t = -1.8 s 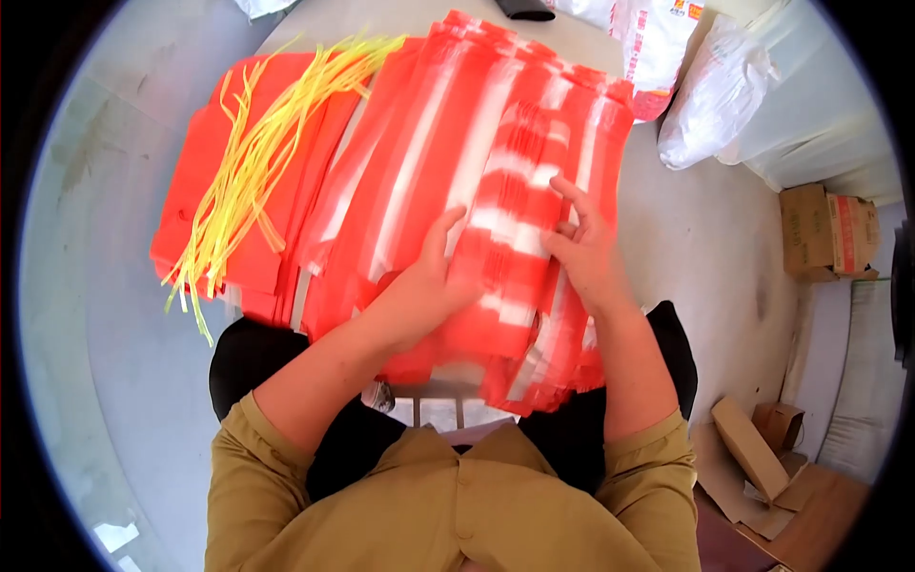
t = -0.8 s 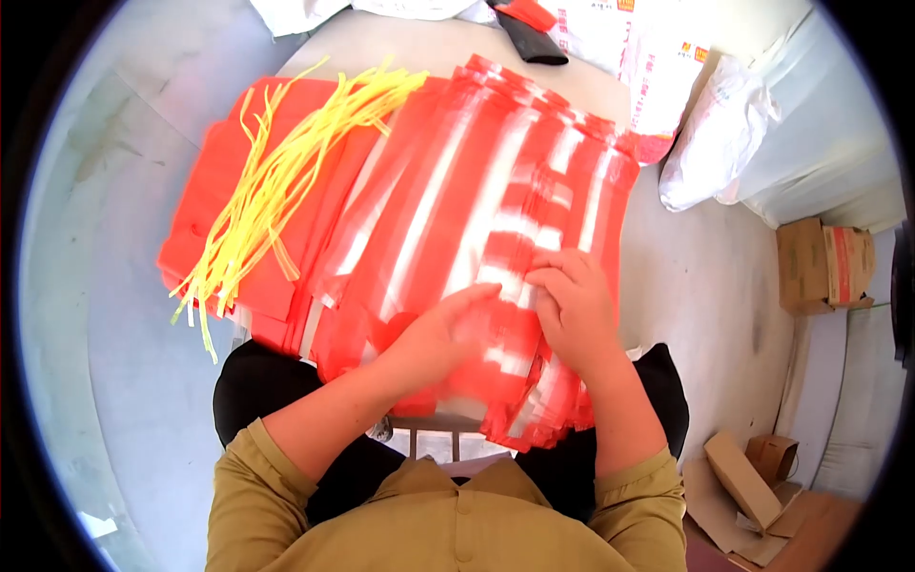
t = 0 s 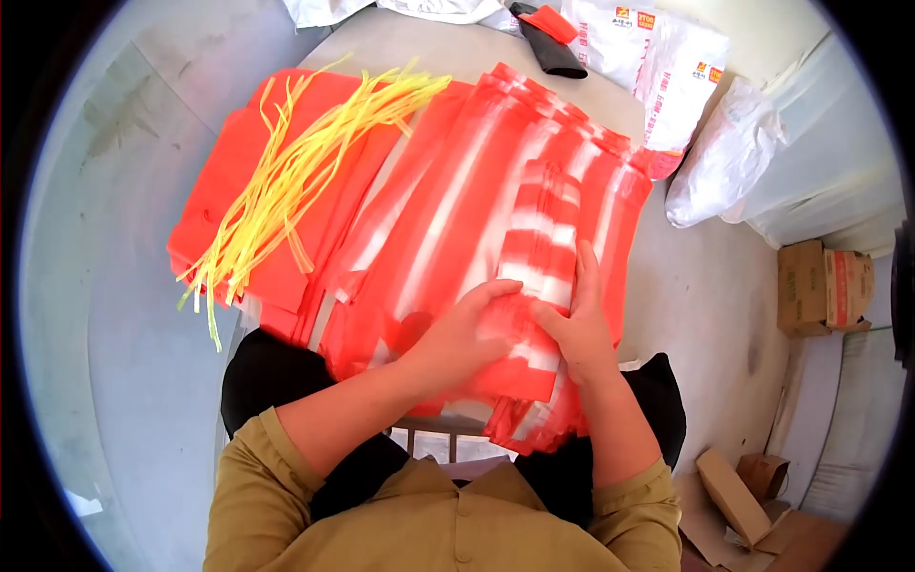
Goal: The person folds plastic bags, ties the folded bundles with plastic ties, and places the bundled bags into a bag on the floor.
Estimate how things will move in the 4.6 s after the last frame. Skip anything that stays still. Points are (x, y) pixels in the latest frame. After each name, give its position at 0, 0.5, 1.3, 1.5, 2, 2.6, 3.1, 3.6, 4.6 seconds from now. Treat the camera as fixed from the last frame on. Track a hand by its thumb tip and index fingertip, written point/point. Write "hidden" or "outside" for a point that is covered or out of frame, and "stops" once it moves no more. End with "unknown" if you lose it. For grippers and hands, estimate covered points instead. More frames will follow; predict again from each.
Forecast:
folded bundle of red-and-white striped bags: (533, 280) (514, 285) (536, 282) (530, 290) (558, 299) (582, 300) (589, 295) (575, 301) (575, 301)
yellow plastic tie: hidden hidden (386, 155) (448, 191) (496, 214) (489, 248) (590, 300) (591, 299) (545, 291)
left hand: (505, 344)/(514, 290) (508, 351)/(511, 298) (361, 222)/(385, 218) (490, 257)/(514, 270) (521, 283)/(536, 269) (532, 297)/(530, 272) (516, 297)/(508, 247) (508, 293)/(510, 272) (515, 293)/(531, 277)
right hand: (537, 300)/(577, 245) (534, 309)/(575, 241) (560, 301)/(586, 241) (547, 304)/(576, 249) (591, 294)/(573, 268) (614, 321)/(612, 304) (657, 310)/(657, 312) (647, 296)/(629, 308) (571, 289)/(561, 283)

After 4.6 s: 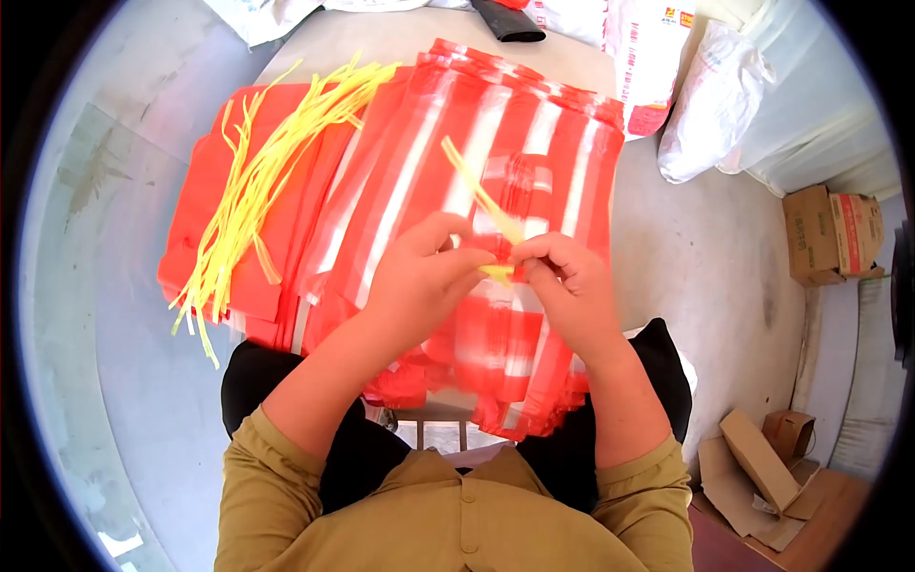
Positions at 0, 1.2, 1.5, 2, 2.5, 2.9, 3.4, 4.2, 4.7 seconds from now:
yellow plastic tie: (500, 267) (496, 257) (498, 262) (504, 267) (504, 265) (518, 274) (502, 282) stops
left hand: (469, 273)/(482, 254) (473, 264)/(471, 254) (468, 274)/(443, 259) (472, 282)/(441, 255) (485, 291)/(503, 268) (494, 277)/(506, 249) (491, 285)/(487, 278) (486, 291)/(490, 278) (490, 284)/(485, 279)
right hand: (529, 261)/(517, 256) (525, 262)/(526, 259) (555, 272)/(562, 274) (562, 261)/(555, 280) (513, 277)/(524, 285) (508, 283)/(513, 283) (503, 296)/(508, 287) (509, 283)/(503, 266) (511, 290)/(505, 278)

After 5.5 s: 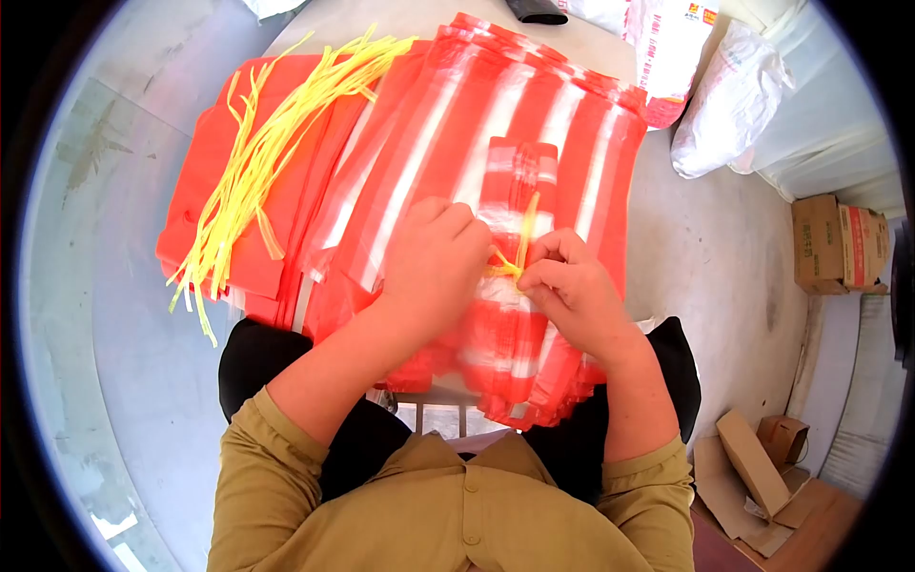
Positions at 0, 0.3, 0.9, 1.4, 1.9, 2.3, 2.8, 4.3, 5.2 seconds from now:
folded bundle of red-and-white striped bags: (510, 267) (510, 267) (503, 254) (559, 258) (548, 268) (548, 270) (547, 268) (577, 335) (703, 432)
yellow plastic tie: (515, 270) (517, 272) (501, 260) (556, 262) (546, 266) (537, 267) (543, 267) (581, 328) (701, 435)
left hand: (481, 245)/(476, 245) (472, 225)/(461, 207) (483, 249)/(494, 234) (518, 332)/(506, 274) (526, 334)/(524, 291) (525, 347)/(519, 296) (524, 348)/(524, 293) (573, 439)/(586, 371) (586, 486)/(590, 473)
right hand: (528, 288)/(528, 284) (545, 285)/(541, 251) (574, 260)/(589, 192) (600, 224)/(639, 172) (580, 245)/(583, 216) (546, 287)/(545, 223) (538, 235)/(536, 184) (599, 330)/(620, 285) (696, 455)/(719, 436)

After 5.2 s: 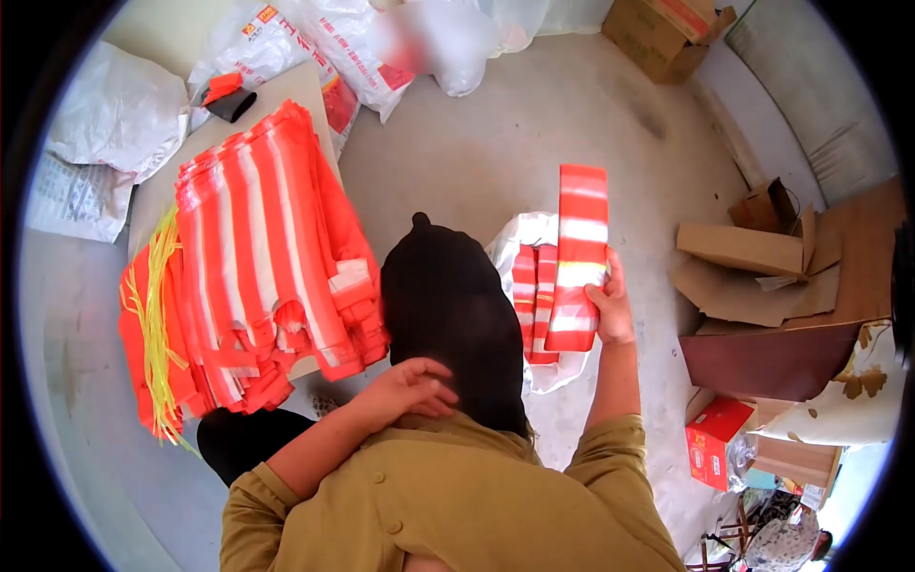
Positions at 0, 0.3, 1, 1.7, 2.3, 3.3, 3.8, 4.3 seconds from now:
folded bundle of red-and-white striped bags: (579, 259) (550, 307) (554, 295) (556, 303) (554, 297) (553, 301) stops
yellow plastic tie: (579, 263) (550, 307) (553, 307) (554, 314) hidden (553, 309) stops
left hand: (438, 387)/(448, 374) (435, 382)/(448, 382) (433, 387)/(447, 390) stops
right hand: (585, 284)/(602, 248) (559, 318)/(575, 284) (524, 332)/(544, 302) (532, 341)/(550, 316) (540, 283)/(555, 260) (560, 329)/(560, 328) (540, 359)/(554, 338) (543, 365)/(560, 341)

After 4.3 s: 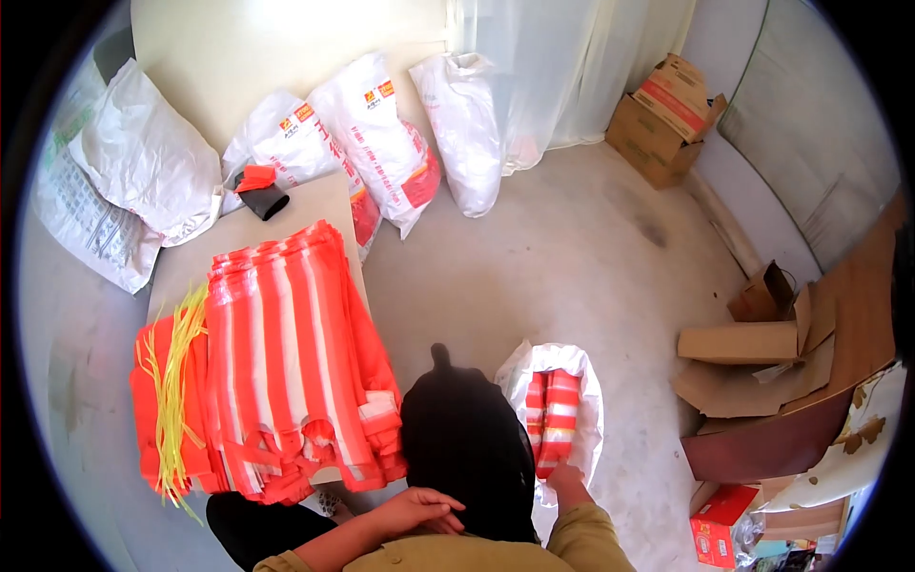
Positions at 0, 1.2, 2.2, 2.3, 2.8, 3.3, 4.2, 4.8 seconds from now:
flat red-and-white striped plastic bag: (287, 350) (287, 350) (287, 350) (287, 350) (287, 350) (287, 350) (265, 368) (266, 371)
left hand: (446, 506)/(462, 508) (239, 520)/(236, 524) (228, 505)/(225, 513) (227, 505)/(225, 513) (224, 519)/(223, 529) stops
right hand: (548, 478)/(565, 456) (431, 374)/(439, 377) (433, 370)/(443, 361) (436, 371)/(446, 361) (432, 373)/(440, 363) (328, 400)/(307, 369) (277, 414)/(264, 396) (282, 423)/(277, 416)

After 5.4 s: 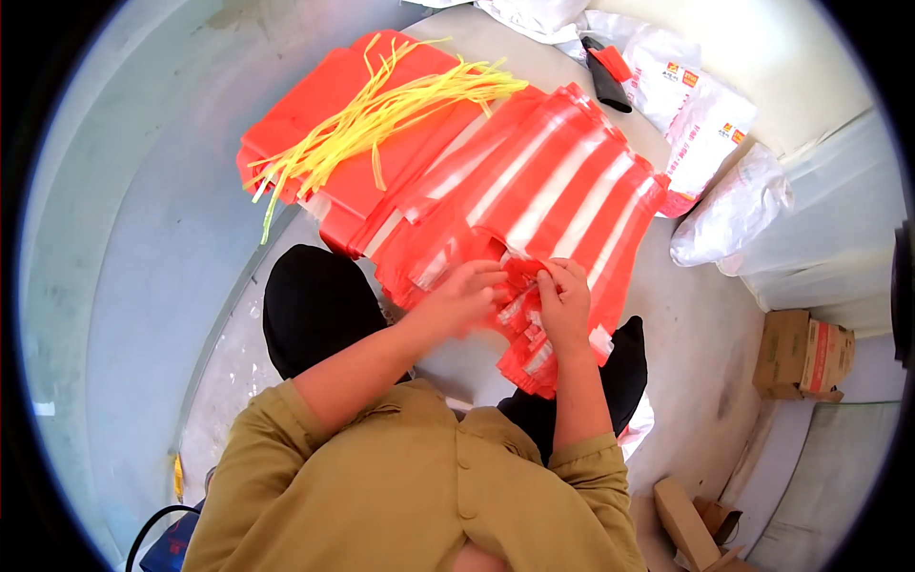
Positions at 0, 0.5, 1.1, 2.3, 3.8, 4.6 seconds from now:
flat red-and-white striped plastic bag: (546, 217) (543, 214) (545, 210) (557, 198) (529, 208) (511, 212)
left hand: (485, 290)/(493, 270) (483, 260)/(492, 252) (489, 246)/(504, 245) (487, 171)/(477, 156) (429, 258)/(413, 218) (424, 262)/(410, 230)
right hand: (540, 275)/(538, 267) (527, 270)/(536, 260) (557, 260)/(550, 258) (581, 247)/(569, 240) (567, 264)/(562, 260) (532, 282)/(531, 271)

